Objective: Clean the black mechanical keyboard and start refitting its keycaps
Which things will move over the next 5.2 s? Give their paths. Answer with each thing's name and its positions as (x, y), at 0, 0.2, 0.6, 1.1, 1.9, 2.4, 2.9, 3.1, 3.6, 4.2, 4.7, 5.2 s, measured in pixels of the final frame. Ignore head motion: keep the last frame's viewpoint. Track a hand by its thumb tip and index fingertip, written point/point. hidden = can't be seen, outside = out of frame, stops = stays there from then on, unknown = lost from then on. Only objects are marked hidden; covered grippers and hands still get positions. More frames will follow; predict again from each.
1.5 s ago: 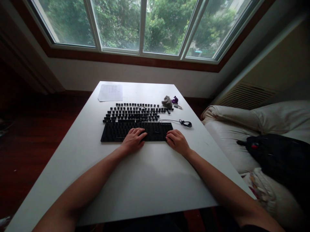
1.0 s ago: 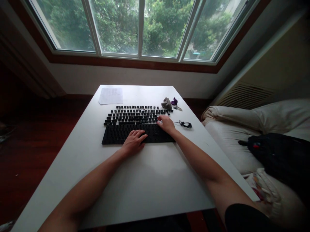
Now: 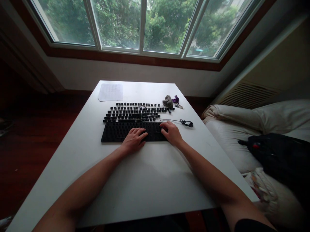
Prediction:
black keycap: (161, 126) (162, 133) (162, 135) (163, 136) (163, 137) (164, 137) (163, 137) (163, 137) (163, 137) (165, 138) hidden hidden
right hand: (163, 129)/(160, 127) (164, 137)/(161, 134) (163, 139)/(161, 137) (163, 138)/(162, 136) (164, 138)/(162, 137) (166, 139)/(164, 137) (165, 140)/(163, 138) (165, 139)/(163, 138) (165, 139)/(163, 138) (166, 140)/(164, 139) (165, 136)/(164, 137) (158, 121)/(158, 119)

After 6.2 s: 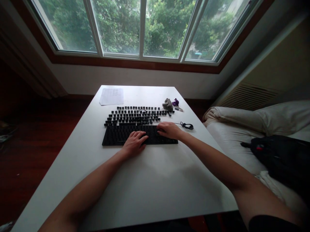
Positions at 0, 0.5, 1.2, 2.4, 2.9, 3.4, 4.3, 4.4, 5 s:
black keycap: (158, 128) (159, 138) (159, 137) (157, 138) hidden hidden hidden hidden hidden
black keycap: (151, 122) (151, 122) (151, 122) (151, 122) (151, 122) (150, 122) (150, 121) (150, 120) (157, 136)
right hand: (159, 132)/(158, 130) (161, 142)/(162, 141) (162, 142)/(162, 141) (160, 142)/(159, 140) (158, 127)/(157, 127) (151, 123)/(149, 122) (151, 122)/(152, 122) (151, 120)/(151, 121) (158, 138)/(157, 138)

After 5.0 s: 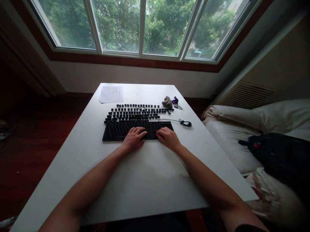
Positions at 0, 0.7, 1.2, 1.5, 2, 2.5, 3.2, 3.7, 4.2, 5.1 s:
right hand: (158, 134)/(157, 135) (157, 137)/(155, 134) (154, 138)/(154, 135) (154, 137)/(154, 135) (158, 138)/(155, 134) (157, 138)/(154, 136) (157, 137)/(155, 136) (157, 138)/(155, 137) (156, 142)/(154, 132) (155, 142)/(153, 137)

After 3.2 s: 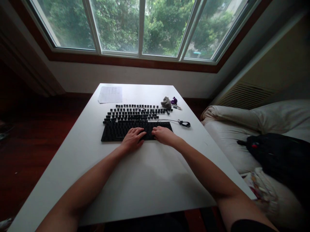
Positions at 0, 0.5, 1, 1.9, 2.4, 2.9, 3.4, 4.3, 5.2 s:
right hand: (155, 138)/(154, 137) (155, 138)/(154, 137) (155, 142)/(153, 132) (154, 142)/(151, 137) (153, 141)/(151, 139) (156, 140)/(153, 137) (171, 131)/(168, 130) (164, 136)/(164, 135) (156, 142)/(155, 138)

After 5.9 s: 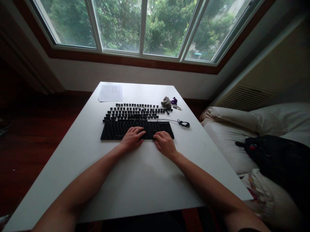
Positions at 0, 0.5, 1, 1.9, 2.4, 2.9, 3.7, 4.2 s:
black keycap: (146, 120) (146, 120) (145, 118) (149, 119) (156, 117) (155, 122) (149, 129) (149, 129)
right hand: (156, 139)/(153, 137) (149, 120)/(148, 119) (146, 120)/(146, 119) (150, 122)/(149, 121) (158, 117)/(156, 117) (156, 123)/(155, 123) (151, 132)/(148, 129) (150, 131)/(149, 130)

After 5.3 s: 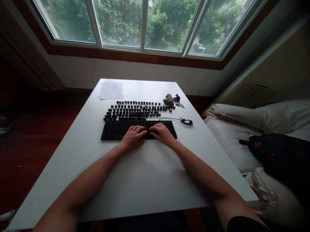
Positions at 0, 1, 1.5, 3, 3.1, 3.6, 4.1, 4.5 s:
black keycap: (144, 119) (144, 119) (144, 119) (146, 119) (148, 120) (147, 133) stops
right hand: (151, 133)/(150, 131) (151, 137)/(151, 136) (152, 138)/(150, 137) (148, 120)/(147, 120) (149, 123)/(148, 121) (149, 135)/(148, 135) stops

